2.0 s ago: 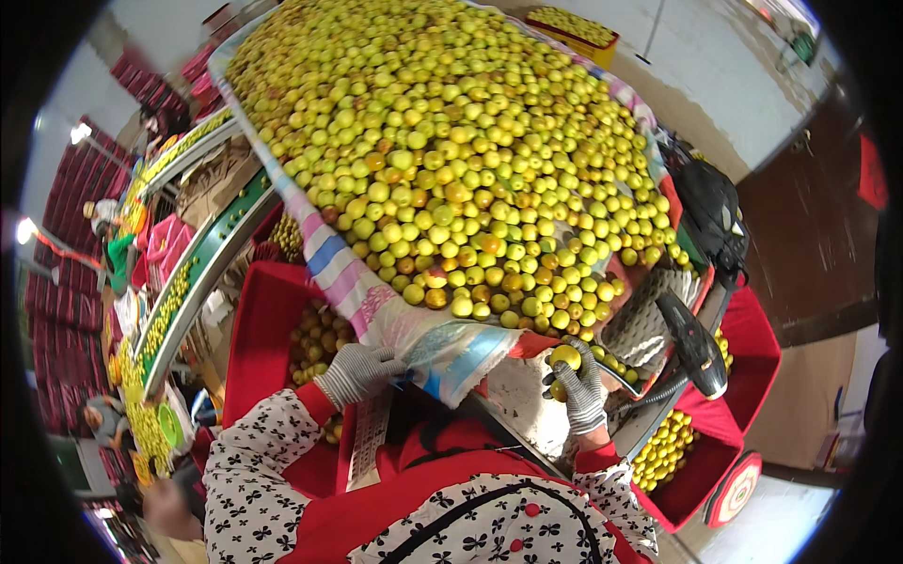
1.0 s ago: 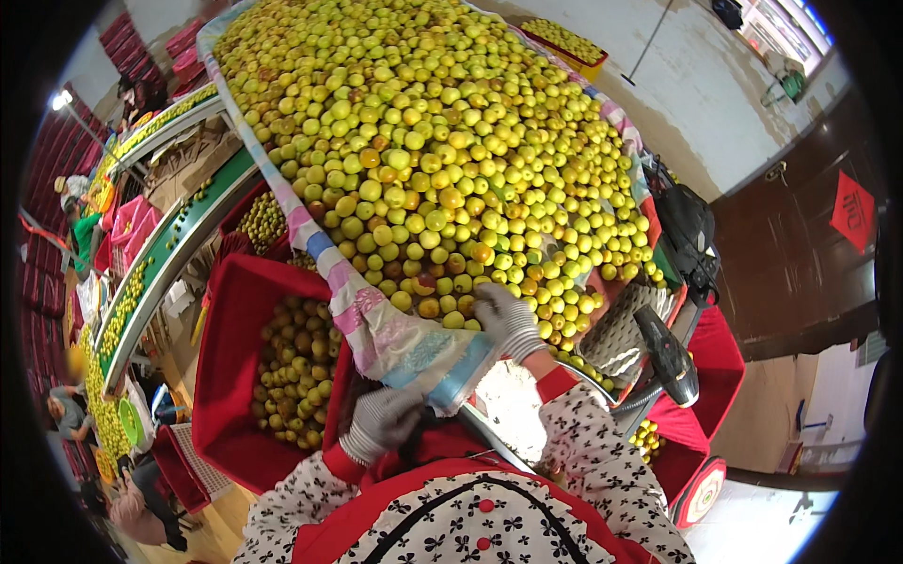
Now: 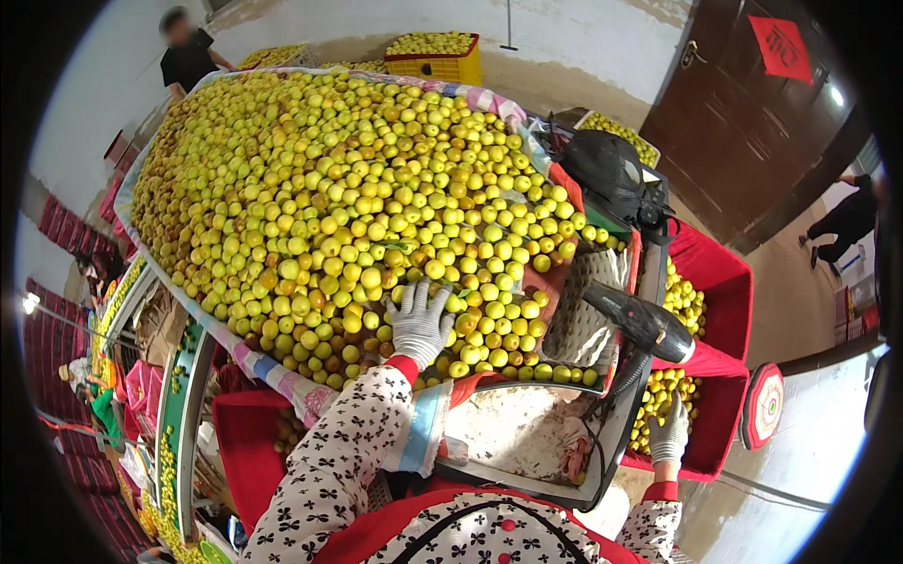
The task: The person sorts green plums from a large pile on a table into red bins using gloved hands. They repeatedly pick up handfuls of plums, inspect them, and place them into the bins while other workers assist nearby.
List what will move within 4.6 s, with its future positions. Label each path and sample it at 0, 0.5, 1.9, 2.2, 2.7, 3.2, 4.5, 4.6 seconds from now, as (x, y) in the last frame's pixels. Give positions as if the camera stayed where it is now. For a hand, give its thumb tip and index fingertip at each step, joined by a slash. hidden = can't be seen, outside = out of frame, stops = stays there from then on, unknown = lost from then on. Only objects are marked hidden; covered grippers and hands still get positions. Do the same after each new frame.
left hand: (449, 316)/(443, 287) (468, 296)/(475, 283) (462, 192)/(454, 165) (490, 204)/(485, 180) (518, 272)/(520, 248) (479, 275)/(476, 241) (501, 248)/(499, 231) (499, 265)/(499, 247)
right hand: (649, 414)/(669, 392) (464, 368)/(460, 347) (500, 354)/(499, 338) (498, 358)/(498, 343) (502, 353)/(500, 339) (502, 352)/(499, 336) (486, 345)/(486, 329) (493, 338)/(493, 326)

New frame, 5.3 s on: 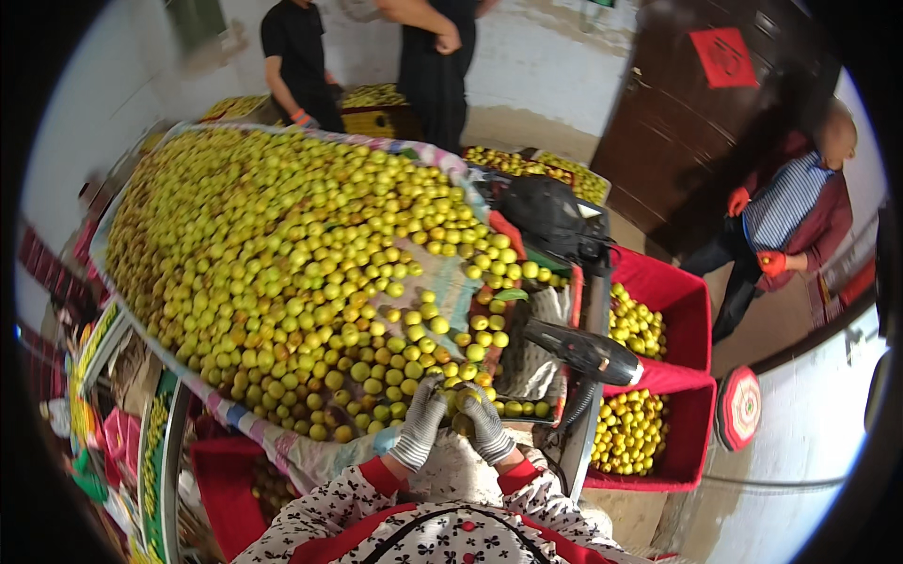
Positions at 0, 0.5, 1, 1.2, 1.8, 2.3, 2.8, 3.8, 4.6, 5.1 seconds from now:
handful of green plums: (457, 400) (268, 476) hidden hidden hidden hidden hidden hidden hidden hidden
left hand: (441, 395)/(446, 380) (247, 471)/(260, 457) (254, 409)/(242, 397) (329, 334)/(331, 322) (404, 312)/(396, 296) (281, 250)/(264, 234) (297, 253)/(297, 246) (422, 299)/(421, 272) (442, 296)/(446, 281) (235, 446)/(220, 437)
right hand: (463, 400)/(454, 388) (388, 418)/(382, 389) (439, 405)/(432, 381) (462, 380)/(465, 360) (441, 374)/(449, 352) (473, 340)/(487, 322) (476, 324)/(488, 304) (453, 350)/(472, 328) (450, 352)/(469, 330) (456, 346)/(473, 326)

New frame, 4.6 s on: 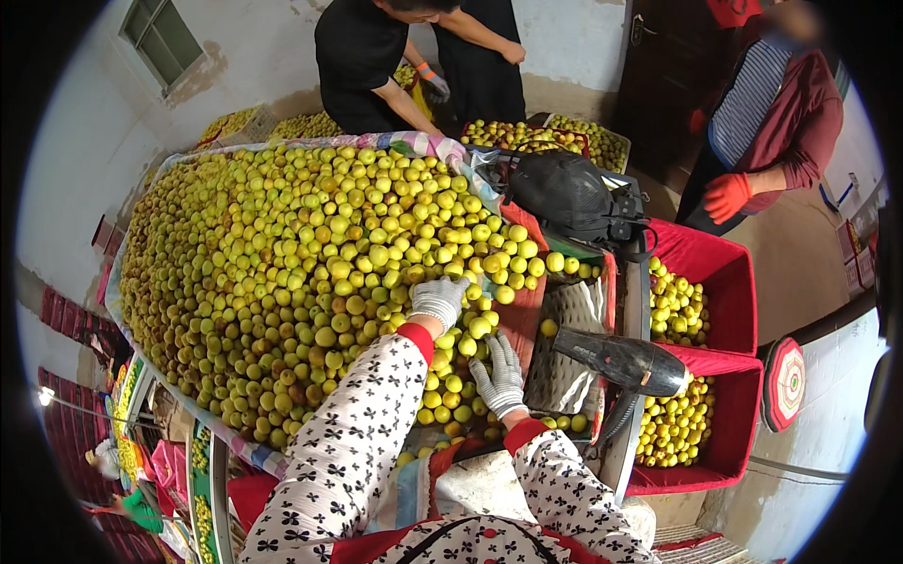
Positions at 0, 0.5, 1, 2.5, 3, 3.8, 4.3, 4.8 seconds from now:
small bunch of yellow-green plums: hidden hidden hidden (399, 345) (381, 413) (394, 429) (631, 443) hidden
left hand: (457, 304)/(459, 286) (269, 479)/(253, 472) (383, 377)/(357, 341) (409, 354)/(396, 332) (394, 422)/(378, 401) (398, 427)/(395, 413) (442, 407)/(436, 381) (430, 413)/(415, 387)
right hand: (473, 365)/(490, 338) (478, 358)/(495, 332) (477, 361)/(491, 332) (426, 411)/(426, 383) (455, 429)/(446, 402) (430, 378)/(428, 372) (671, 434)/(650, 420) (500, 433)/(501, 408)

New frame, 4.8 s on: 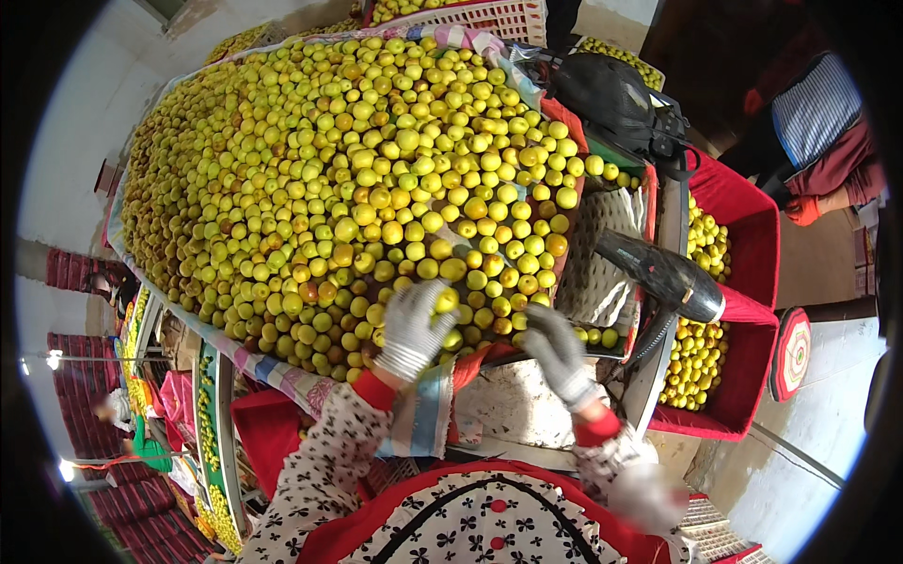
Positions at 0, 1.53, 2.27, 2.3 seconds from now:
left hand: (454, 315)/(438, 285) (491, 272)/(501, 247) (507, 206)/(508, 189) (510, 207)/(511, 189)
right hand: (532, 339)/(532, 311) (487, 269)/(498, 216) (521, 222)/(533, 194) (527, 208)/(538, 184)

